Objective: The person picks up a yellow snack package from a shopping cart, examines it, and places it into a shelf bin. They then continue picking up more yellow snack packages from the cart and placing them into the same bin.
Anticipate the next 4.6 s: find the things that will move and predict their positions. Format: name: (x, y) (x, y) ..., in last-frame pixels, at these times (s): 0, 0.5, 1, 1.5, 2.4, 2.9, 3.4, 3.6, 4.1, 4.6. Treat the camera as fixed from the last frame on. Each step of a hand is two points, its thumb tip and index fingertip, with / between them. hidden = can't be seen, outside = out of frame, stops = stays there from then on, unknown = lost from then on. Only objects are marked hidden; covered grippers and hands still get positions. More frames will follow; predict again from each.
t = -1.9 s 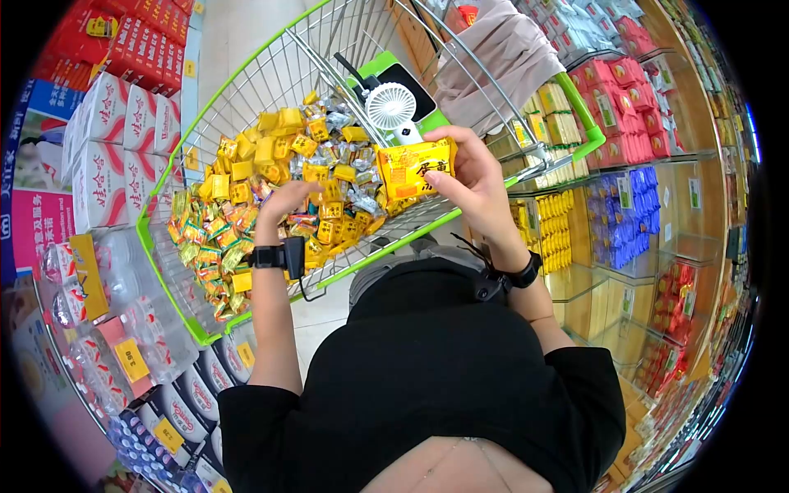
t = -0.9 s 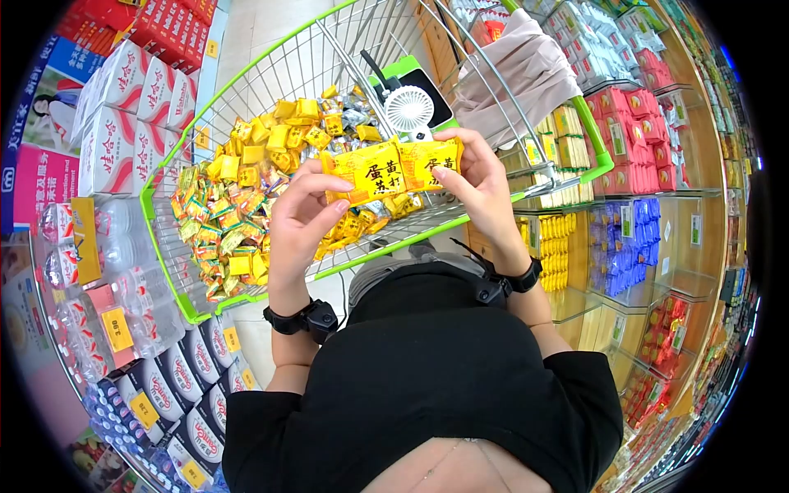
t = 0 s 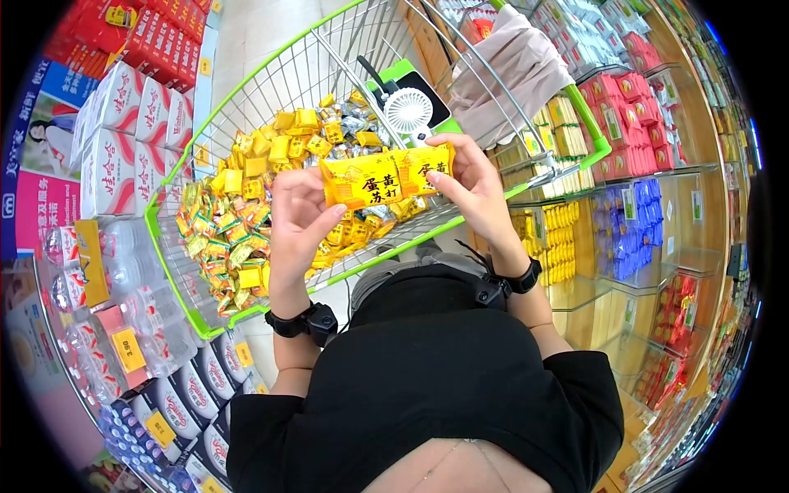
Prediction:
yellow snack package: (425, 169) (431, 194) (502, 220) (575, 267) (614, 315) (611, 272) (585, 243) (585, 239) (585, 234) (581, 231)
yellow snack package: (362, 181) (381, 194) (466, 224) (559, 277) (606, 319) (607, 274) (581, 244) (581, 240) (582, 235) hidden
left hand: (345, 207)/(319, 181) (359, 212)/(344, 182) (440, 238)/(443, 197) (544, 284)/(554, 255) (600, 323)/(614, 304) (604, 276)/(611, 267) (579, 241)/(580, 232) (576, 238)/(573, 237) (581, 241)/(581, 244) (578, 238)/(578, 238)
right hand: (431, 173)/(431, 141) (440, 192)/(436, 170) (510, 227)/(507, 204) (567, 298)/(582, 261) (606, 329)/(618, 316) (606, 284)/(613, 278) (583, 254)/(592, 252) (581, 252)/(592, 250) (579, 248)/(589, 244) (576, 247)/(584, 239)

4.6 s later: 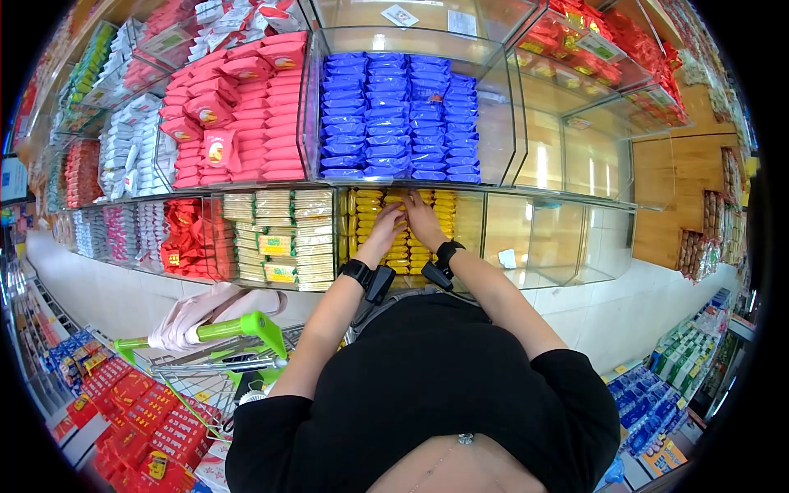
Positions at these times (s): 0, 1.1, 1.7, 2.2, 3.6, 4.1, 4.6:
left hand: (400, 210)/(403, 201) (404, 201)/(403, 193) (400, 200)/(401, 195) (397, 197)/(396, 198) (392, 199)/(388, 190) (387, 225)/(389, 212) (385, 313)/(391, 302)
right hand: (412, 211)/(406, 193) (414, 209)/(406, 195) (416, 209)/(406, 194) (415, 212)/(413, 190) (424, 215)/(418, 195) (426, 236)/(419, 221) (432, 304)/(418, 291)

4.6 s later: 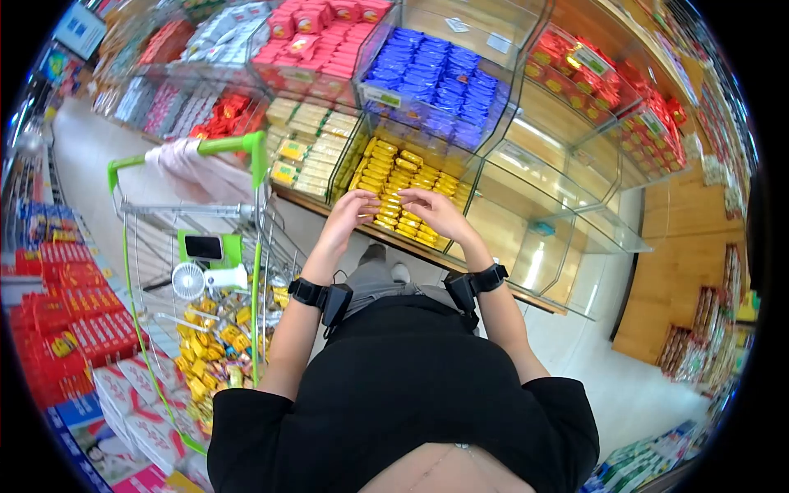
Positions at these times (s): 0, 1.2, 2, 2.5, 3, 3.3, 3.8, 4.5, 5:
yellow snack package: hidden hidden (224, 335) (224, 335) (224, 333) (215, 337) (190, 339) (178, 357) (190, 360)
left hand: (364, 197)/(374, 193) (182, 364)/(205, 364) (195, 348)/(203, 343) (218, 334)/(226, 335) (227, 333)/(231, 332) (216, 335)/(222, 332) (193, 347)/(198, 338) (184, 369)/(187, 360) (181, 369)/(187, 363)
right hand: (409, 203)/(401, 191) (249, 343)/(252, 341) (217, 355)/(218, 354) stops

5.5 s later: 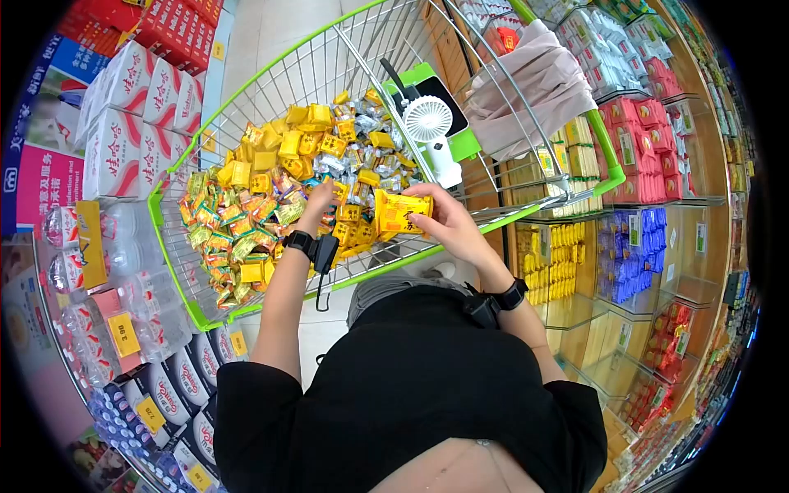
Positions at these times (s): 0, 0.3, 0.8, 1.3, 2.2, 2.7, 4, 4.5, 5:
yellow snack package: (402, 213) (402, 214) (409, 218) (417, 220) (514, 231) (569, 270) (599, 313) (583, 278) (578, 262)
yellow snack package: hidden hidden hidden (320, 150) (475, 237) (543, 268) (587, 310) (573, 277) (569, 262)
left hand: (334, 178)/(338, 182) (329, 188)/(333, 173) (331, 187)/(333, 180) (315, 157)/(304, 145) (470, 246)/(471, 206) (535, 273)/(545, 248) (583, 312)/(594, 298) (570, 279)/(576, 266) (573, 262)/(564, 260)
right hand: (414, 214)/(408, 193) (414, 219)/(408, 197) (421, 223)/(416, 199) (427, 221)/(423, 199) (508, 232)/(507, 209) (552, 284)/(562, 248) (583, 320)/(592, 309) (572, 285)/(578, 280) (567, 272)/(573, 269)

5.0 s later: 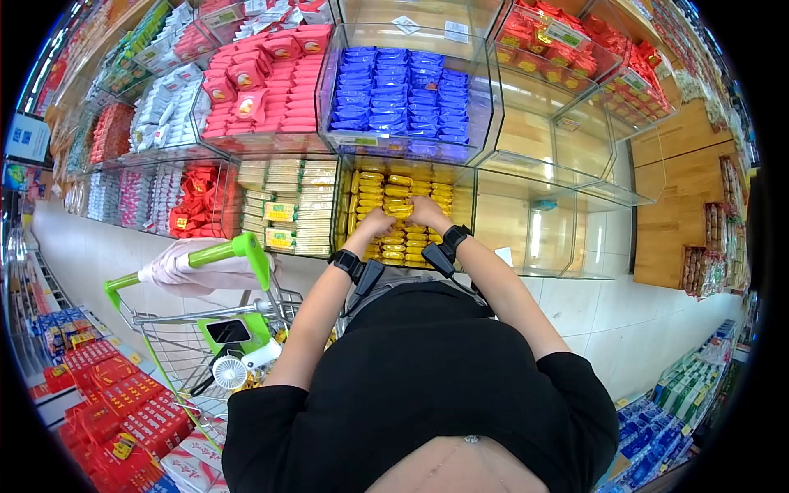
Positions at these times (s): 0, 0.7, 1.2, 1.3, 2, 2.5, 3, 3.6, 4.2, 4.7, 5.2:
yellow snack package: (398, 206) (398, 199) (400, 186) stops
yellow snack package: (398, 212) (398, 205) (399, 193) stops
left hand: (395, 215)/(391, 224) (398, 210)/(397, 218) (401, 205)/(396, 207) (401, 204)/(396, 205) (398, 195)/(399, 198) stops
right hand: (407, 223)/(411, 202) (404, 216)/(409, 198) (406, 204)/(412, 187) (406, 203)/(412, 186) (407, 199)/(411, 185) (405, 192)/(412, 187) (404, 190)/(411, 188) (404, 186)/(410, 178) (403, 187)/(407, 179) (412, 192)/(409, 193) (408, 193)/(405, 193)

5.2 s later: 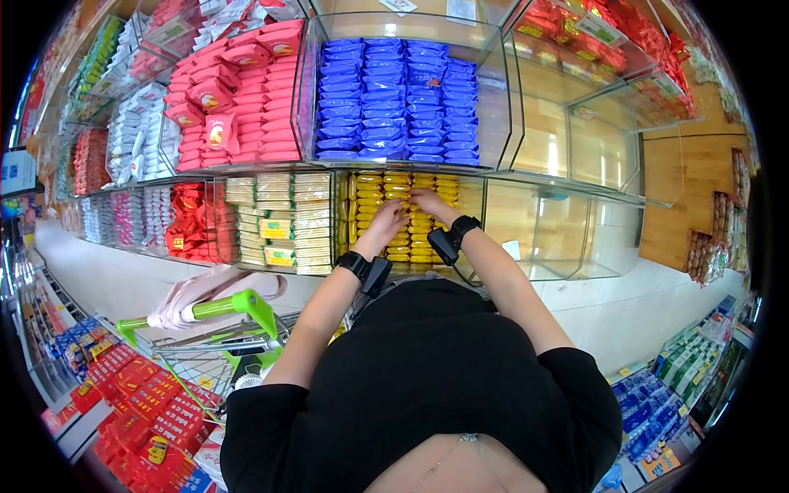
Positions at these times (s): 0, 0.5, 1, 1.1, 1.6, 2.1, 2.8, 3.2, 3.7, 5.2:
left hand: (398, 202)/(402, 195) (394, 200)/(394, 188) (381, 206)/(385, 196) (378, 211)/(384, 205) (386, 272)/(386, 262) (384, 330)/(380, 323) (350, 405)/(344, 398) (322, 435)/(315, 432) (299, 437)/(302, 430) (332, 392)/(337, 388)
right hand: (410, 196)/(407, 193) (420, 195)/(413, 189) (422, 194)/(416, 186) (423, 197)/(418, 188) (420, 265)/(410, 257) (405, 335)/(393, 338) (366, 402)/(355, 406) (343, 431)/(337, 434) (319, 447)/(326, 440) (299, 436)/(305, 433)

